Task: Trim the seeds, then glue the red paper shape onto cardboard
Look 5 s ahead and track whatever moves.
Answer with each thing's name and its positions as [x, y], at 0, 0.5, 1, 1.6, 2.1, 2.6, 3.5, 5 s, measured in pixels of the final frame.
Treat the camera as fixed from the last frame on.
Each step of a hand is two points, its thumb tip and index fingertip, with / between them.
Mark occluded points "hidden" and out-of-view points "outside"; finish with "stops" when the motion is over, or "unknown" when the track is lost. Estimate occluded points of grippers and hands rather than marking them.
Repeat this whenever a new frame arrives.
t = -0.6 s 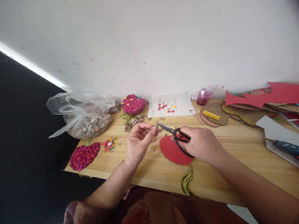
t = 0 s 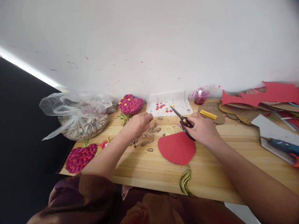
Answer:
left hand: [148, 121]/[152, 122] [150, 116]/[152, 115] [152, 120]/[152, 121] [157, 131]/[160, 133] [123, 147]/[126, 146] [133, 148]/[136, 148] [135, 152]/[137, 151] [129, 142]/[130, 143]

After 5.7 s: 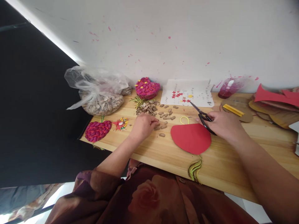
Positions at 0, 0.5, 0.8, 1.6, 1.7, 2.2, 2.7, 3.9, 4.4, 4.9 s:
left hand: [158, 122]/[158, 123] [146, 125]/[149, 122] [148, 124]/[149, 123] [150, 122]/[152, 123] [151, 124]/[153, 123] [149, 124]/[152, 124] [150, 122]/[151, 122] [153, 120]/[148, 123] [151, 117]/[152, 119] [153, 117]/[155, 117]

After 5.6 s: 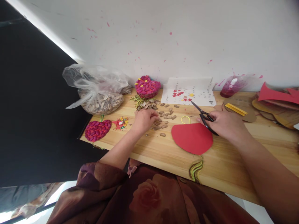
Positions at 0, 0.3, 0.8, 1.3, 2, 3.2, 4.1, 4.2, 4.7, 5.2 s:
black-handled scissors: [202, 113] [202, 113] [203, 113] [202, 113] [204, 111] [188, 121] [195, 117] [194, 117] [196, 116] [198, 114]
left hand: [157, 118]/[158, 117] [158, 117]/[158, 118] [155, 117]/[157, 118] [137, 124]/[145, 122] [150, 132]/[151, 122] [155, 135]/[153, 126] [136, 128]/[136, 119] [138, 128]/[138, 120] [142, 132]/[142, 122] [142, 128]/[141, 119]
right hand: [199, 118]/[209, 125] [198, 118]/[208, 124] [199, 118]/[208, 124] [198, 119]/[208, 124] [197, 116]/[209, 122] [187, 129]/[194, 130] [188, 124]/[198, 126] [187, 124]/[198, 127] [188, 122]/[197, 125] [189, 121]/[200, 125]

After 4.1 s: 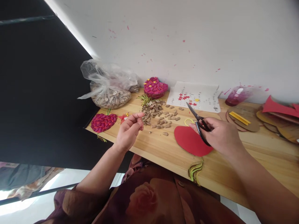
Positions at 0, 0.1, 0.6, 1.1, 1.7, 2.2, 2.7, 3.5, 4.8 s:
black-handled scissors: [199, 119] [198, 119] [200, 119] [202, 117] [207, 115] [206, 115] [205, 116] stops
left hand: [142, 122]/[143, 115] [144, 124]/[145, 116] [147, 127]/[148, 118] [148, 123]/[148, 116] [149, 123]/[152, 124] [156, 120]/[157, 121] [153, 120]/[155, 121] [147, 121]/[149, 118] [145, 126]/[146, 127]
right hand: [191, 125]/[200, 129] [191, 125]/[201, 130] [191, 123]/[200, 128] [193, 123]/[203, 128] [198, 119]/[208, 125] [198, 121]/[208, 127] [197, 120]/[209, 128] [195, 121]/[207, 129] [195, 122]/[207, 129]

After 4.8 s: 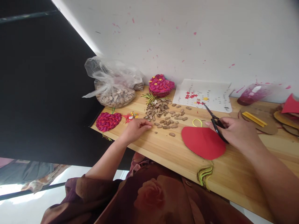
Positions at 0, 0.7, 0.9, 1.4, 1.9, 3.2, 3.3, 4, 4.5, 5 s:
left hand: [150, 126]/[152, 127] [148, 122]/[149, 119] [150, 121]/[150, 121] [151, 122]/[152, 121] [149, 123]/[145, 126] [146, 123]/[148, 122] [146, 123]/[148, 123] [146, 123]/[147, 123] stops

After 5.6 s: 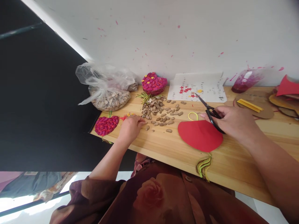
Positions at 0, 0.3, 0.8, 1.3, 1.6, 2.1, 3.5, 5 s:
black-handled scissors: [208, 108] [200, 115] [189, 127] [187, 128] [187, 129] [187, 131] [187, 134] [195, 118]
tan seed shell: hidden [156, 121] [172, 127] [173, 129] [173, 130] [172, 134] [169, 137] [162, 124]
left hand: [143, 122]/[144, 123] [156, 122]/[154, 123] [173, 127]/[170, 130] [175, 131]/[174, 134] [175, 132]/[173, 134] [172, 135]/[170, 138] [169, 138]/[169, 137] [160, 126]/[162, 122]
right hand: [199, 114]/[216, 121] [196, 122]/[206, 123] [190, 132]/[198, 128] [188, 135]/[196, 130] [188, 135]/[196, 131] [188, 135]/[200, 135] [190, 135]/[199, 135] [191, 126]/[202, 127]

